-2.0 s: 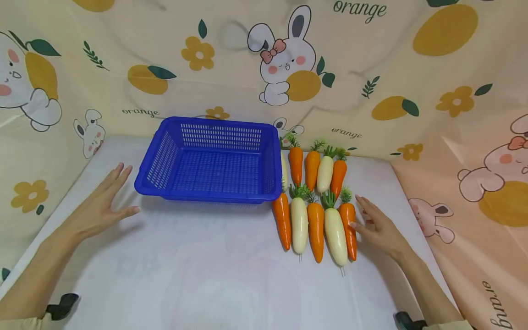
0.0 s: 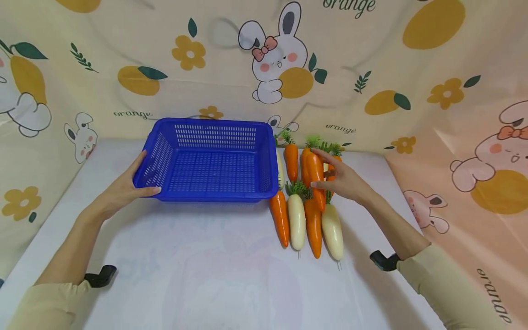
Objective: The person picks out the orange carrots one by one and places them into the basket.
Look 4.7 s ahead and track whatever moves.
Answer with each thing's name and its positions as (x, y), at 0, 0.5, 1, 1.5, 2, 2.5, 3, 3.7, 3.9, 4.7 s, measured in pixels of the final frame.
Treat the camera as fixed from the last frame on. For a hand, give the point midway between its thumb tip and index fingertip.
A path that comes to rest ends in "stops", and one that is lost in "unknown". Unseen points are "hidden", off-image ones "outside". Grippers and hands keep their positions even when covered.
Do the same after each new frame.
dark orange toy carrot: (316, 178) (278, 161) (238, 155) (208, 156) (186, 162) (180, 169) (174, 171) stops
right hand: (316, 167) (277, 149) (237, 143) (207, 145) (185, 151) (178, 159) (180, 162) (204, 153) (219, 150) (281, 144)

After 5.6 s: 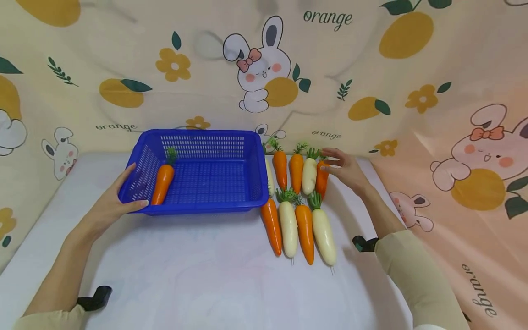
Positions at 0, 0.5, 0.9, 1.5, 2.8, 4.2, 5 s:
dark orange toy carrot: (322, 178) (322, 178) (322, 177) (324, 177) (293, 159) (201, 171) (178, 182)
right hand: (327, 159) (331, 164) (326, 167) (326, 169) (295, 145) (200, 160) (178, 176)

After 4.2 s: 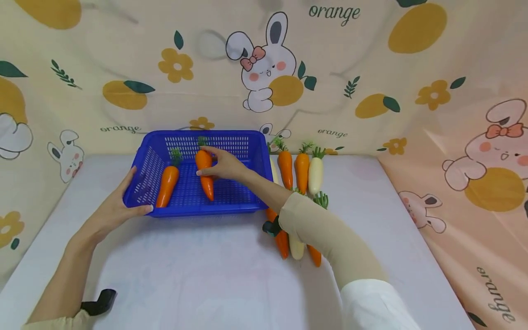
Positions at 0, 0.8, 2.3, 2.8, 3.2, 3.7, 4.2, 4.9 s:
dark orange toy carrot: (205, 172) (182, 183) stops
light orange toy carrot: (314, 253) (314, 253) (314, 253) (314, 253) (314, 253) (314, 253) (314, 253) (312, 230)
large white toy radish: (332, 238) (332, 238) (332, 238) (332, 238) (332, 238) (332, 238) (332, 238) (341, 230)
right hand: (204, 161) (182, 177) (230, 159) (263, 163) (288, 175) (314, 200) (318, 215) (313, 214)

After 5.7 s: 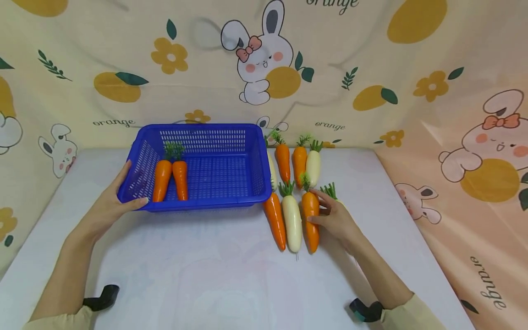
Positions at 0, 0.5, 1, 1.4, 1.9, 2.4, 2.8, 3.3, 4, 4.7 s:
light orange toy carrot: (311, 219) (299, 195) (271, 169) (248, 162) (222, 165) (205, 170) (198, 173) (196, 178) stops
right hand: (314, 203) (301, 179) (272, 154) (248, 147) (221, 151) (206, 159) (199, 162) (197, 168) (216, 155) (266, 141)

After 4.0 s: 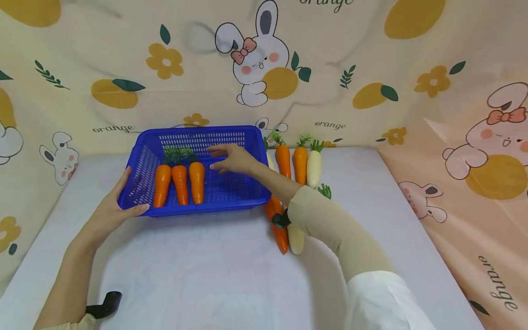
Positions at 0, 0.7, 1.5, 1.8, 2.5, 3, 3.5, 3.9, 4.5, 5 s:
light orange toy carrot: (300, 164) (300, 164) (299, 166) (300, 166) (297, 165) (297, 159) (270, 153) (242, 157) (215, 171) (209, 179)
small white toy radish: (314, 169) (314, 169) (318, 164) (320, 163) (325, 166) (322, 169) stops
right hand: (215, 158) (264, 143) (300, 150) (301, 153) (301, 154) (301, 149) (276, 142) (246, 145) (217, 162) (209, 170)

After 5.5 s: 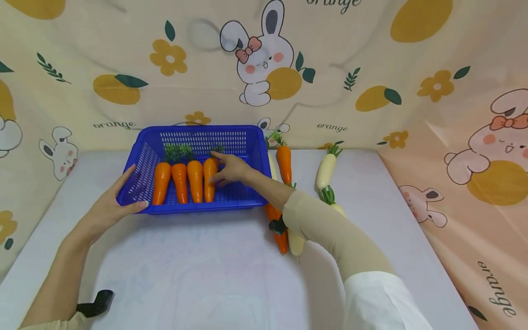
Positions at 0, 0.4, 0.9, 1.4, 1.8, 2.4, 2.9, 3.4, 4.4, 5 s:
dark orange toy carrot: (284, 163) (284, 163) (284, 163) (284, 163) (284, 163) (279, 164) (282, 162) (279, 152) (233, 163) (221, 170)
right hand: (215, 166) (224, 154) (252, 143) (284, 137) (290, 145) (283, 155) (287, 153) (288, 139) (243, 147) (225, 158)

